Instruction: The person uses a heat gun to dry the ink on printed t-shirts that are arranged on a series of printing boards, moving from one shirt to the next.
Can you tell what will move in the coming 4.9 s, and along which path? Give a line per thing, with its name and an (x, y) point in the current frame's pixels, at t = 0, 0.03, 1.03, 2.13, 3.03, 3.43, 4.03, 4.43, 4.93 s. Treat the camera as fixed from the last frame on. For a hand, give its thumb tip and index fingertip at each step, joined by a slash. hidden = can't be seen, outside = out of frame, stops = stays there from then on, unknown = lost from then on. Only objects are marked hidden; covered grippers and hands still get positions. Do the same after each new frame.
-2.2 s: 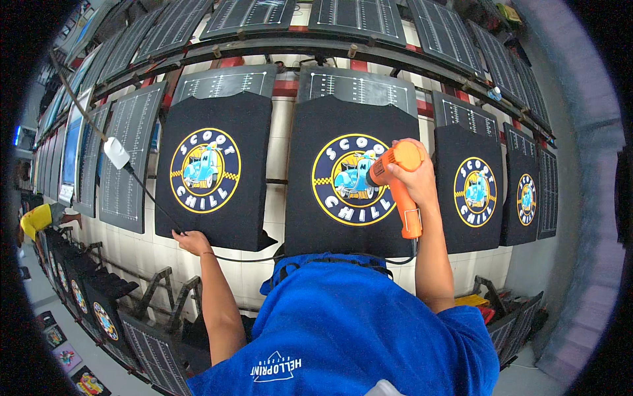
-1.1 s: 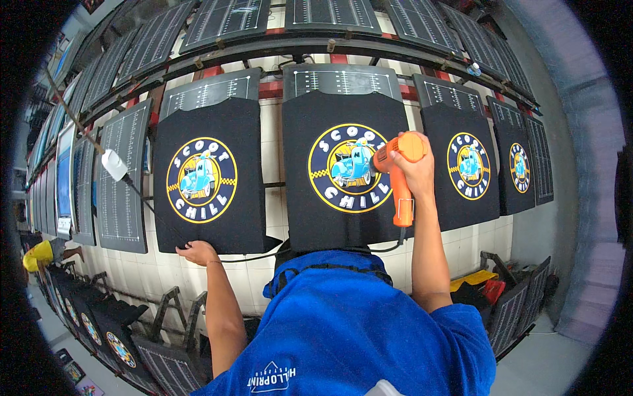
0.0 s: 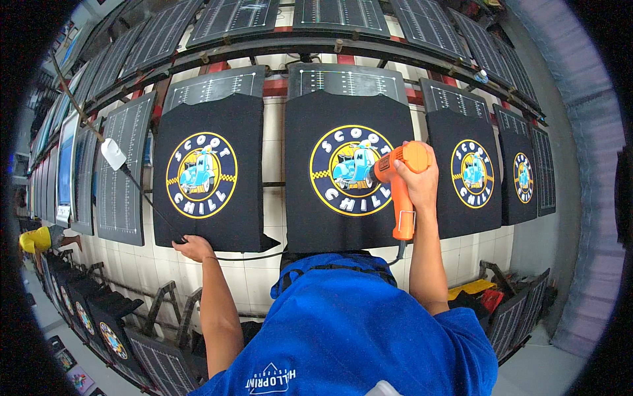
orange heat gun: (402, 173) (400, 173) (383, 182) (361, 172) (374, 176) (313, 182) (187, 146) (187, 139) (185, 139)
black power cord with white socket: (154, 208) (154, 208) (157, 207) (161, 210) (246, 260) (207, 259) (111, 213) (107, 216) (107, 219)
left hand: (184, 237)/(174, 243) (184, 237)/(174, 243) (184, 236)/(174, 243) (186, 235)/(174, 242) (192, 233)/(178, 239) (159, 246)/(150, 250) (117, 237)/(111, 238) (114, 234)/(109, 241) (113, 234)/(111, 240)
right hand: (393, 163)/(409, 145) (392, 163)/(408, 145) (375, 174)/(389, 152) (351, 168)/(365, 145) (369, 161)/(379, 139) (315, 172)/(329, 141) (182, 132)/(196, 115) stops

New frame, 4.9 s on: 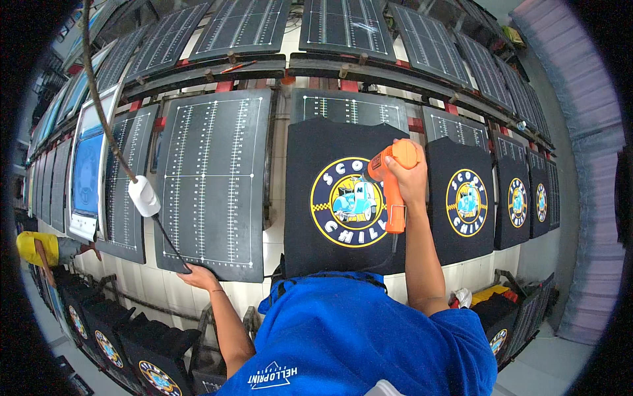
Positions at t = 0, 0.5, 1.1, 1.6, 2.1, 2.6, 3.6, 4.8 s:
orange heat gun: (391, 170) (400, 177) (397, 176) (381, 172) (374, 179) (368, 184) (358, 188) (405, 201)
black power cord with white socket: (172, 244) (173, 243) (174, 244) (176, 244) (178, 244) (179, 244) (181, 243) (192, 237)
right hand: (387, 159)/(402, 143) (397, 165)/(412, 149) (395, 163)/(409, 147) (378, 161)/(391, 143) (366, 172)/(378, 150) (360, 176)/(372, 153) (350, 187)/(359, 158) (399, 193)/(413, 172)

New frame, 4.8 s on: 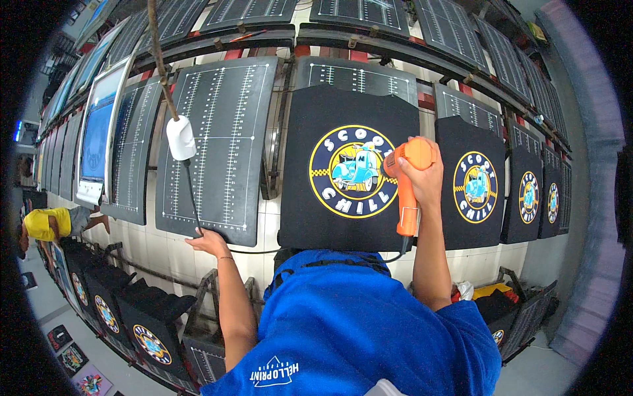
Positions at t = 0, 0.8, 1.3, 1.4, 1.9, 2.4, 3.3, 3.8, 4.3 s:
orange heat gun: (405, 170) (403, 177) (403, 181) (403, 180) (389, 189) (387, 188) (371, 183) (361, 178) (354, 174)
black power cord with white socket: (193, 200) (192, 196) (191, 194) (191, 195) (189, 194) (188, 191) (164, 205) (151, 196) (154, 187)
left hand: (196, 228)/(185, 240) (194, 226)/(187, 235) (195, 225)/(188, 235) (195, 225)/(188, 235) (195, 225)/(187, 236) (195, 225)/(188, 235) (175, 229)/(165, 235) (159, 218)/(148, 223) (161, 208)/(158, 213)
right hand: (399, 161)/(416, 141) (397, 172)/(412, 149) (396, 178)/(411, 154) (398, 178)/(411, 153) (385, 185)/(398, 160) (382, 184)/(396, 159) (363, 177)/(379, 155) (354, 172)/(371, 149) (345, 171)/(363, 147)

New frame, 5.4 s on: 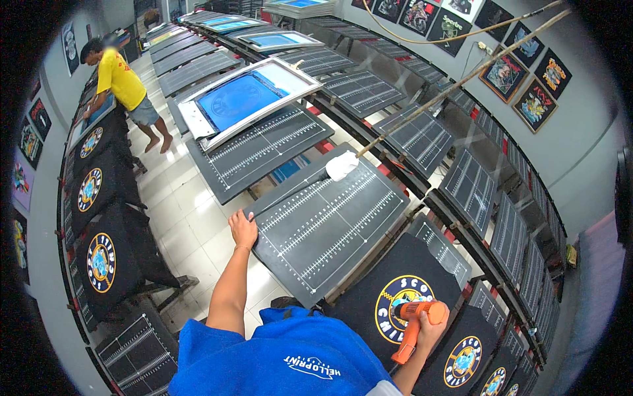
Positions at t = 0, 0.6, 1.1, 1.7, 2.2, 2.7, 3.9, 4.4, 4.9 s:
orange heat gun: (417, 319) (435, 337) (435, 307) (309, 225) (183, 172) (165, 101) (180, 34) (178, 23) (186, 18)
black power cord with white socket: (277, 202) (280, 234) (226, 246) (193, 236) (169, 188) (164, 110) (130, 44) (140, 30) (151, 9)
left hand: (251, 216)/(241, 210) (250, 249)/(242, 237) (182, 265)/(180, 256) (147, 236)/(150, 244) (141, 200)/(141, 201) (137, 120)/(134, 124) (133, 12)/(132, 17) outside outside
right hand: (421, 312)/(438, 302) (441, 327)/(456, 321) (446, 317)/(451, 304) (292, 236)/(294, 225) (173, 196)/(179, 183) (155, 117)/(159, 114) (173, 39)/(178, 42) (174, 26)/(177, 29) (181, 20)/(183, 24)

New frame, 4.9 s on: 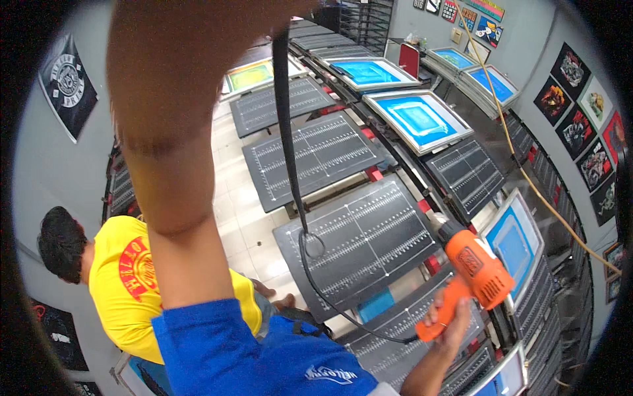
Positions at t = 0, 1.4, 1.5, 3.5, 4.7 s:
orange heat gun: (471, 269) (410, 159) (403, 156) (166, 96) (139, 160)
black power cord with white socket: (291, 168) (274, 46) (270, 48) (172, 106) (240, 193)
right hand: (464, 297)/(452, 283) (390, 168)/(397, 168) (379, 163)/(388, 163) (177, 93)/(174, 99) (151, 148)/(153, 154)

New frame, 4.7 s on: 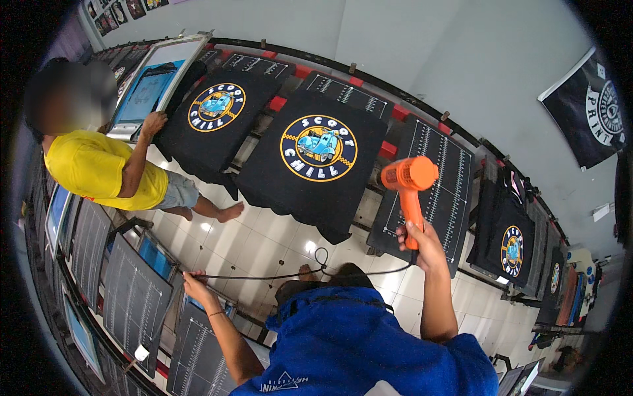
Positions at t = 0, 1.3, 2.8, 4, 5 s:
orange heat gun: (408, 182) (351, 110) (350, 120) (354, 113) (342, 105)
black power cord with white socket: (252, 277) (234, 214) (197, 209) stops
left hand: (183, 271)/(196, 273) (196, 197)/(203, 199) (226, 179)/(217, 186) stops
right hand: (409, 221)/(404, 217) (354, 128)/(356, 140) (352, 143)/(353, 153) (357, 134)/(358, 144) (345, 126)/(346, 136)

